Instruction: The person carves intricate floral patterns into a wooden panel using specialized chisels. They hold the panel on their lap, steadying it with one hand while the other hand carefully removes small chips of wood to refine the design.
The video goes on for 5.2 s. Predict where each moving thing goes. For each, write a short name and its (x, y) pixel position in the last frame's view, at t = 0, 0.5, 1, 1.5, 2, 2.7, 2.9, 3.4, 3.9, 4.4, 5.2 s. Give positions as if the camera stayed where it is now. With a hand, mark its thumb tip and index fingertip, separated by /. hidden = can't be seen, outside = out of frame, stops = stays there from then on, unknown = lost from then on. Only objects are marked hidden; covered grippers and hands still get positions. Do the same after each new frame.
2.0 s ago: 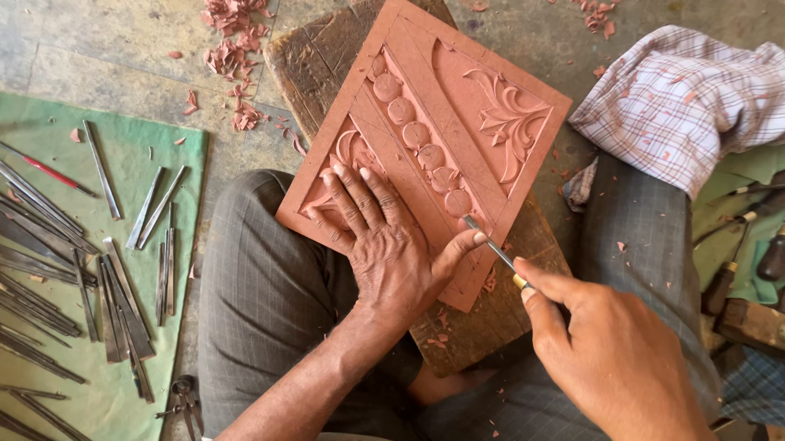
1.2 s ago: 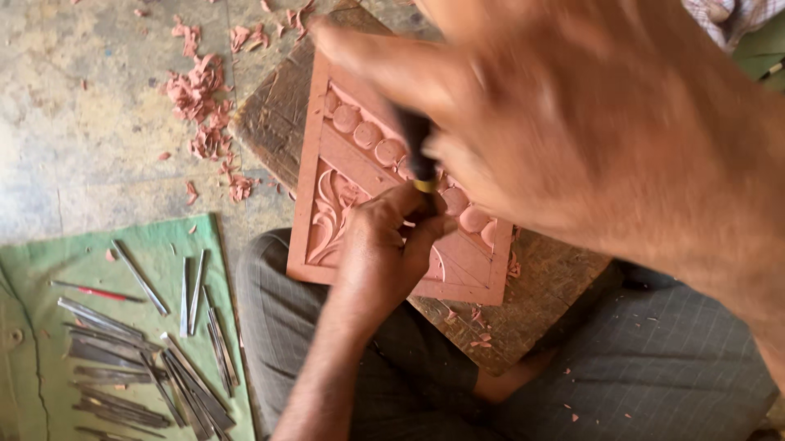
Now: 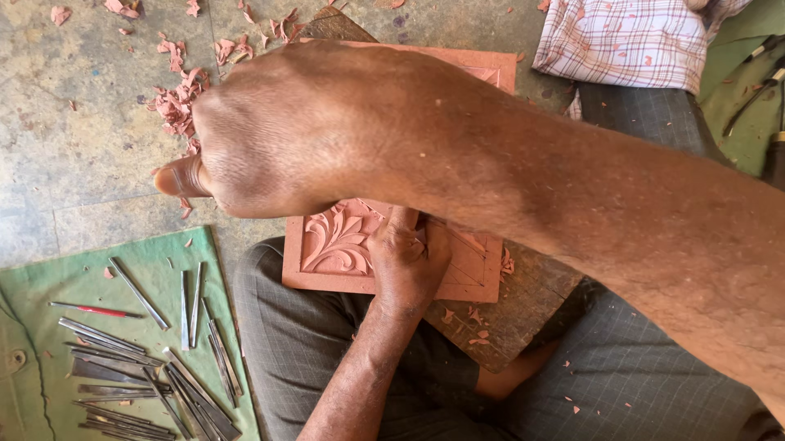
carved reddish wooden panel: (365, 218) (365, 218) (365, 218) (393, 162) (401, 160) (398, 161) (399, 160) (398, 155) (398, 159) stops
chisel with black handle and brass ferrule: hidden hidden hidden (601, 275) (527, 265) (511, 257) (512, 255) (497, 237) (508, 260) stops
left hand: (426, 216)/(429, 205) (436, 229)/(438, 231) (513, 309)/(514, 283) (448, 297)/(444, 277) (464, 284)/(464, 261) (462, 220)/(311, 189) (461, 223)/(313, 195) (454, 217)/(310, 193) (465, 228)/(315, 187) stops
right hand: (215, 200)/(300, 180) (226, 230)/(257, 174) (537, 333)/(510, 237) (617, 310)/(608, 267) (542, 288)/(541, 257) (526, 276)/(520, 248) (528, 276)/(521, 247) (510, 258)/(508, 224) (522, 276)/(517, 247) stops

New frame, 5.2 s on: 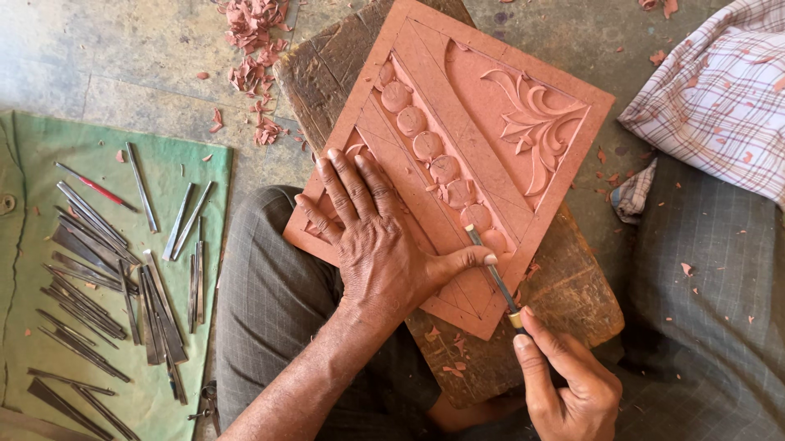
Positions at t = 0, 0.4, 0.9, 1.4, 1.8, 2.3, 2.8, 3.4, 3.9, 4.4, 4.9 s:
chisel with black handle and brass ferrule: (515, 315) (513, 306) (512, 310) (509, 307) (515, 311) (512, 316) (508, 319) (501, 320) (514, 293) (495, 323) (492, 317)
left hand: (489, 260)/(353, 157) (489, 249)/(354, 157) (488, 251)/(352, 159) (484, 245)/(352, 160) (488, 268)/(353, 156) (487, 259)/(351, 158) (485, 259)/(351, 158) (481, 254)/(354, 160) (472, 242)/(351, 159) (478, 265)/(342, 153) (479, 255)/(342, 152)
right hand: (522, 338)/(529, 307) (521, 333)/(529, 304) (519, 335)/(527, 305) (514, 326)/(522, 297) (520, 333)/(526, 301) (515, 339)/(522, 308) (510, 341)/(517, 310) (503, 339)/(512, 308) (510, 325)/(529, 292) (499, 349)/(503, 318) (491, 340)/(498, 308)

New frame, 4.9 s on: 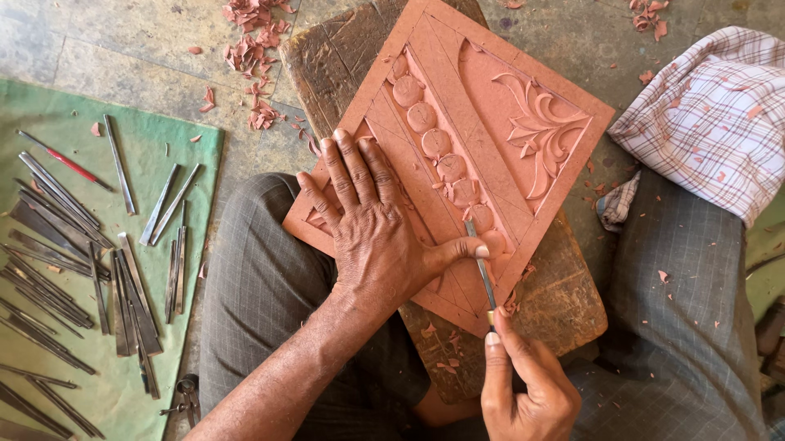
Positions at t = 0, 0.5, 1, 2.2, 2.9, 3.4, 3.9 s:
chisel with black handle and brass ferrule: (493, 315) (494, 315) (492, 314) (494, 316) (497, 301) (498, 318) (514, 296)
right hand: (491, 337)/(500, 307) (495, 340)/(506, 308) (492, 338)/(500, 311) (493, 340)/(501, 312) (498, 329)/(509, 297) (497, 344)/(508, 314) (513, 328)/(524, 296)

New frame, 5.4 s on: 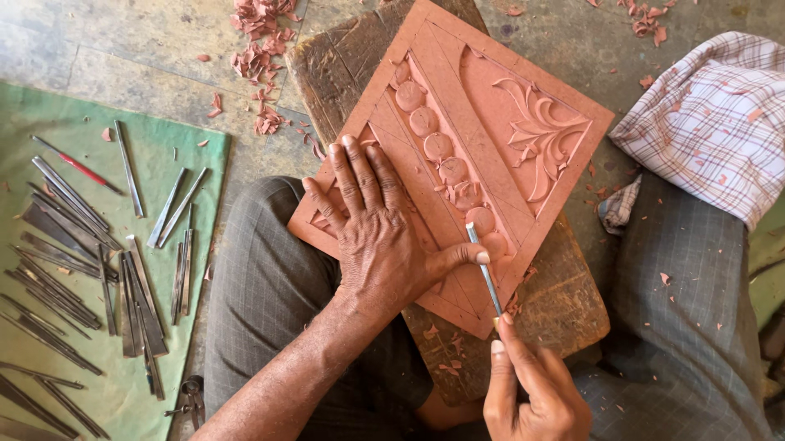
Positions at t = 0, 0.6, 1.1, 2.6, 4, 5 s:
carved reddish wooden panel: (451, 169) (442, 167) (431, 163) (410, 154) (426, 154) (423, 152)
chisel with black handle and brass ferrule: (500, 318) (487, 310) (497, 301) (467, 297) (474, 315) (470, 312)
left hand: (487, 259)/(364, 150) (480, 247)/(361, 145) (478, 263)/(352, 143) (462, 245)/(353, 145) (476, 257)/(361, 144) (474, 255)/(360, 144)
right hand: (497, 344)/(506, 313) (481, 337)/(492, 308) (496, 327)/(510, 295) (460, 323)/(472, 295) (470, 338)/(482, 307) (467, 335)/(481, 302)

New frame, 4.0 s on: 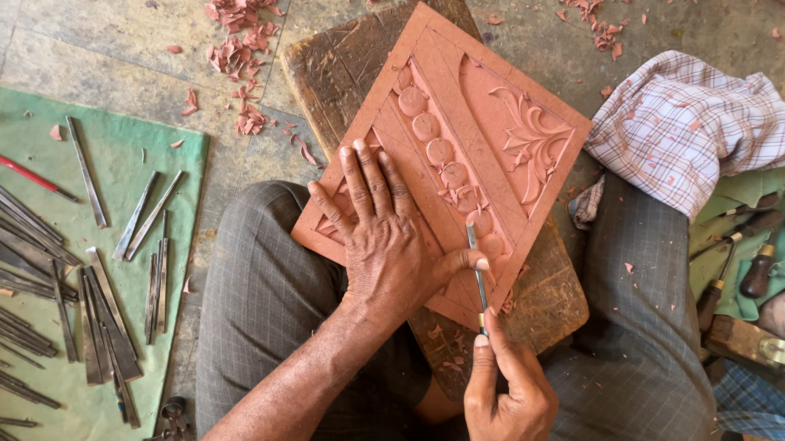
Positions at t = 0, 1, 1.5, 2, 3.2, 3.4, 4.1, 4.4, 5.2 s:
chisel with black handle and brass ferrule: (483, 316) (479, 314) (480, 312) (523, 288) (520, 285) (487, 308) (492, 299) (496, 295) (515, 266)
right hand: (480, 337)/(491, 309) (478, 335)/(490, 305) (477, 336)/(485, 308) (518, 322)/(535, 288) (514, 318)/(531, 284) (487, 329)/(501, 299) (490, 318)/(498, 290) (499, 314)/(505, 287) (523, 280)/(520, 252)

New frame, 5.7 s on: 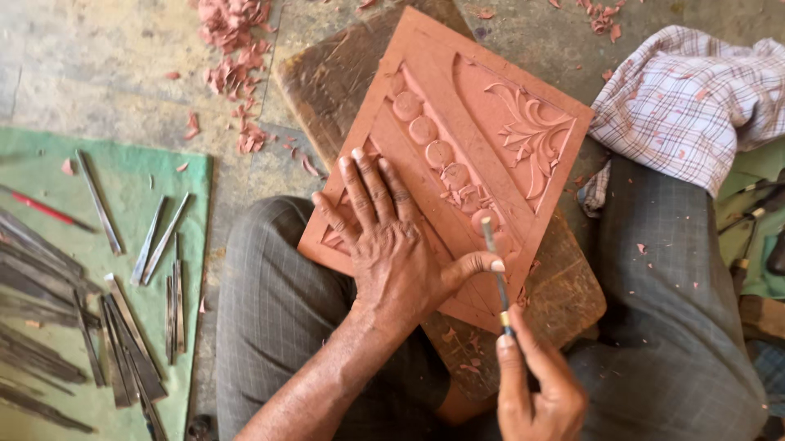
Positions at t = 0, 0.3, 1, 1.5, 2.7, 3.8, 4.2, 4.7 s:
chisel with black handle and brass ferrule: (505, 316) (496, 319) (496, 313) (553, 283) (500, 291) (504, 299) (511, 283) (506, 312)
left hand: (501, 266)/(372, 166) (501, 265)/(379, 167) (501, 256)/(378, 167) (501, 259)/(375, 165) (495, 252)/(375, 161) (495, 254)/(372, 160) (493, 241)/(366, 159) (492, 265)/(372, 161)
right hand: (505, 337)/(516, 305) (493, 342)/(506, 311) (491, 338)/(501, 305) (551, 311)/(567, 275) (500, 330)/(502, 297) (501, 324)/(506, 296) (521, 307)/(517, 285) (505, 334)/(518, 299)

